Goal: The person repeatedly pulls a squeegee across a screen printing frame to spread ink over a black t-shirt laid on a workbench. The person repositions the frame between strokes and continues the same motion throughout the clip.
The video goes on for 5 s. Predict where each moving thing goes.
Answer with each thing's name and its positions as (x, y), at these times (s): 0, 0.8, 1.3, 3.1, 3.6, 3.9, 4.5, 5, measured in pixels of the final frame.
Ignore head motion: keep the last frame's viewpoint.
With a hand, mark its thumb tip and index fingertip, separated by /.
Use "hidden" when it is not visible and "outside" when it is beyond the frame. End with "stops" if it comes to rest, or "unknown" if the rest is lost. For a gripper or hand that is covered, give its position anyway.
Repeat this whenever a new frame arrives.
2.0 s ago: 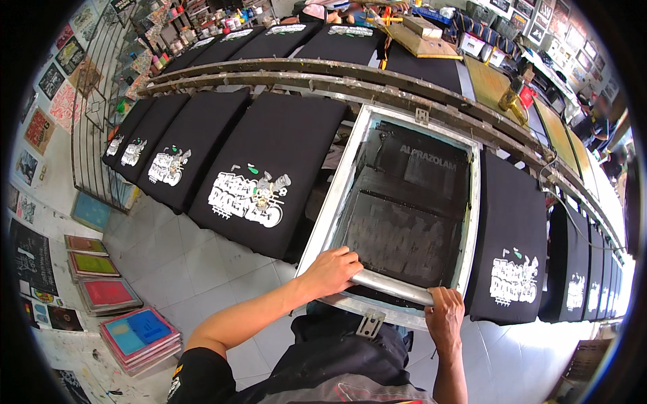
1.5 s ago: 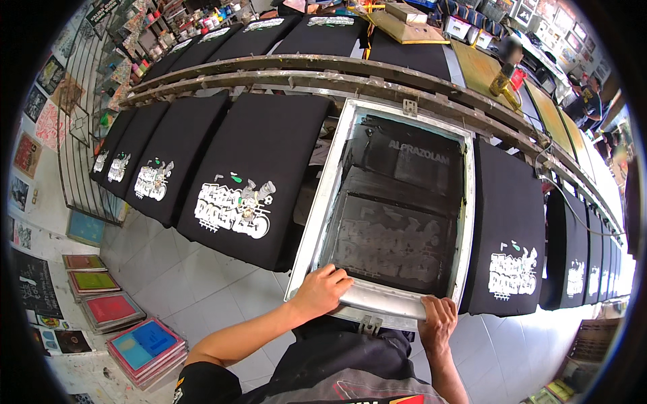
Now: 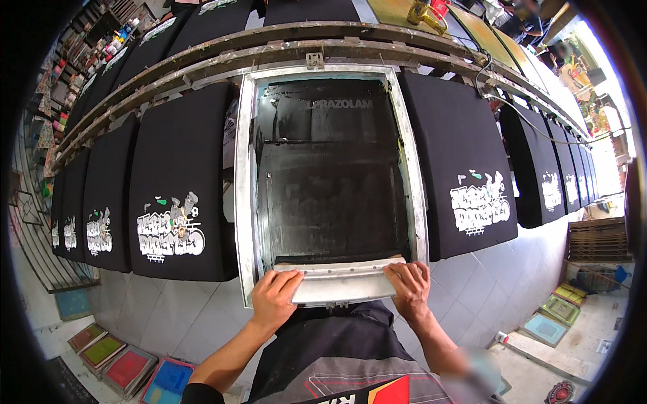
aluminium squeegee: (342, 283) (331, 171) (341, 304) (338, 286) (337, 280) (379, 294) (474, 296) (476, 268)
aluminium screen printing frame: (330, 177) (330, 177) (330, 177) (328, 182) (329, 176) (382, 183) (488, 208) (480, 183)
left hand: (292, 291)/(302, 274) (281, 184)/(287, 172) (290, 313)/(301, 295) (244, 278)/(249, 289) (243, 251)/(245, 259) (287, 265)/(283, 268) (424, 272)/(412, 276) (418, 254)/(409, 258)
right hand: (394, 283)/(388, 269) (384, 175)/(378, 163) (394, 298)/(386, 286) (416, 258)/(426, 252) (429, 227)/(424, 230) (467, 246)/(459, 244) (529, 259)/(520, 267) (524, 221)/(517, 227)

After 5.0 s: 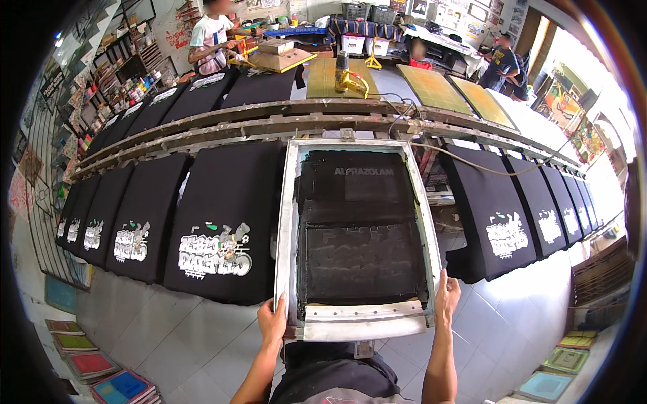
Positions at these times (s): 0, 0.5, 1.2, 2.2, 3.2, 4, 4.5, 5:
aluminium squeegee: (364, 322) (370, 316) (364, 315) (359, 305) (369, 290) (370, 286) (361, 212) (362, 215)
left hand: (284, 294)/(284, 300) (288, 287)/(289, 291) (291, 283)/(288, 285) (284, 253)/(284, 257) (340, 305)/(344, 277) (326, 289)/(338, 275) (333, 216)/(332, 204) (332, 216)/(332, 206)
right hand: (444, 271)/(442, 280) (449, 262)/(445, 271) (445, 268)/(441, 272) (423, 254)/(443, 234) (409, 297)/(406, 284) (414, 289)/(409, 274) (401, 215)/(397, 203) (400, 218)/(397, 205)

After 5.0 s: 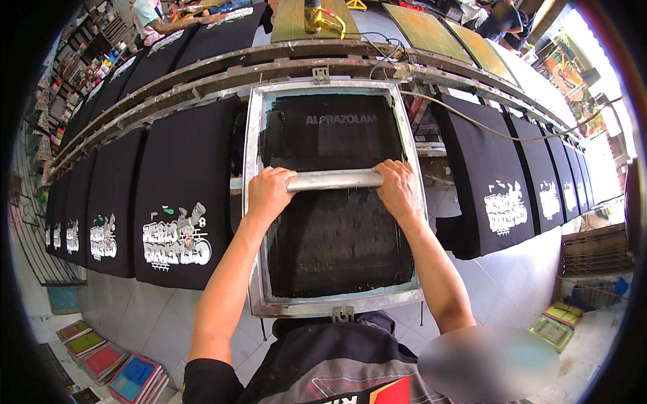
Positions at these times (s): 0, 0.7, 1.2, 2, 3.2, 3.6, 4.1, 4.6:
aluminium squeegee: (335, 180) (334, 186) (344, 299) (347, 298) (325, 308) (321, 309) (344, 299) (345, 301)
aluminium screen printing frame: (333, 192) (333, 192) (333, 192) (337, 194) (315, 202) (314, 197) (336, 191) (333, 193)
left hand: (296, 187)/(294, 174) (231, 228)/(225, 219) (289, 303)/(274, 286) (251, 281)/(246, 281) (223, 285)/(228, 287) (218, 284)/(223, 288) (246, 272)/(248, 278) (251, 271)/(250, 271)
right hand: (381, 185)/(376, 169) (393, 189)/(384, 174) (396, 304)/(392, 290) (426, 261)/(437, 250) (418, 256)/(415, 250) (412, 255)/(411, 249) (433, 248)/(431, 244) (425, 245)/(428, 240)

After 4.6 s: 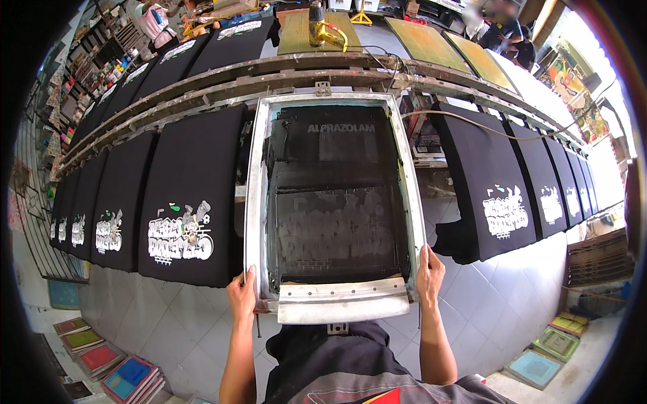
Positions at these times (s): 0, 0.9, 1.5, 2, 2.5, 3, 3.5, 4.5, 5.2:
aluminium squeegee: (343, 303) (345, 281) (335, 186) (344, 297) (342, 289) (339, 177) (345, 314) (336, 262) (340, 298)
left hand: (252, 268)/(251, 270) (293, 291)/(300, 273) (290, 192)/(294, 181) (294, 304)/(302, 287) (293, 288)/(300, 277) (289, 189)/(294, 178) (298, 317)/(304, 304) (285, 275)/(295, 257) (253, 285)/(252, 301)
right hand: (423, 247)/(426, 243) (397, 284)/(392, 271) (382, 189)/(374, 176) (393, 297)/(390, 282) (391, 289)/(385, 273) (388, 189)/(383, 174) (391, 311)/(387, 297) (390, 270)/(380, 251) (413, 266)/(430, 255)

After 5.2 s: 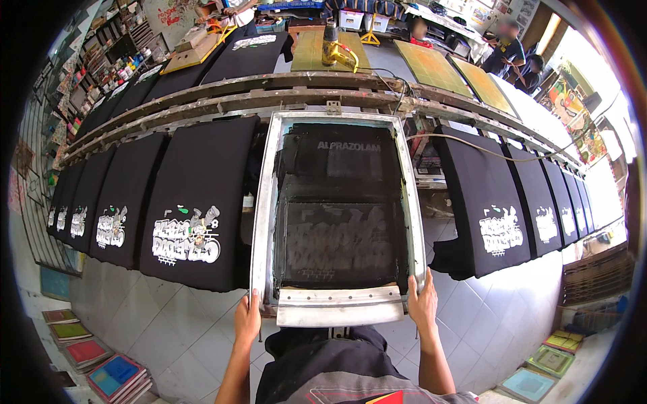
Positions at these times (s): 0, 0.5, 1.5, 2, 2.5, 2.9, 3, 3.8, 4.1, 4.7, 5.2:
aluminium squeegee: (340, 308) (341, 306) (470, 349) (480, 333) (497, 312) (512, 320) (513, 322) (519, 319) (522, 295) (500, 286) (496, 275)
aluminium screen printing frame: (337, 206) (338, 205) (489, 261) (494, 253) (505, 237) (508, 244) (509, 246) (529, 251) (530, 231) (488, 216) (482, 205)
left hand: (256, 292)/(253, 307) (253, 265)/(256, 278) (444, 318)/(428, 320) (455, 302)/(439, 307) (474, 280)/(461, 286) (486, 306)/(477, 310) (486, 312)/(478, 317) (512, 298)/(497, 305) (513, 266)/(500, 273) (469, 274)/(461, 280) (460, 262)/(451, 267)
right hand: (411, 279)/(428, 270) (430, 252)/(425, 258) (531, 319)/(522, 331) (534, 306)/(526, 318) (544, 284)/(535, 294) (549, 279)/(543, 287) (549, 280)/(545, 290) (542, 302)/(558, 295) (544, 284)/(560, 276) (539, 246)/(531, 253) (535, 235)/(529, 242)

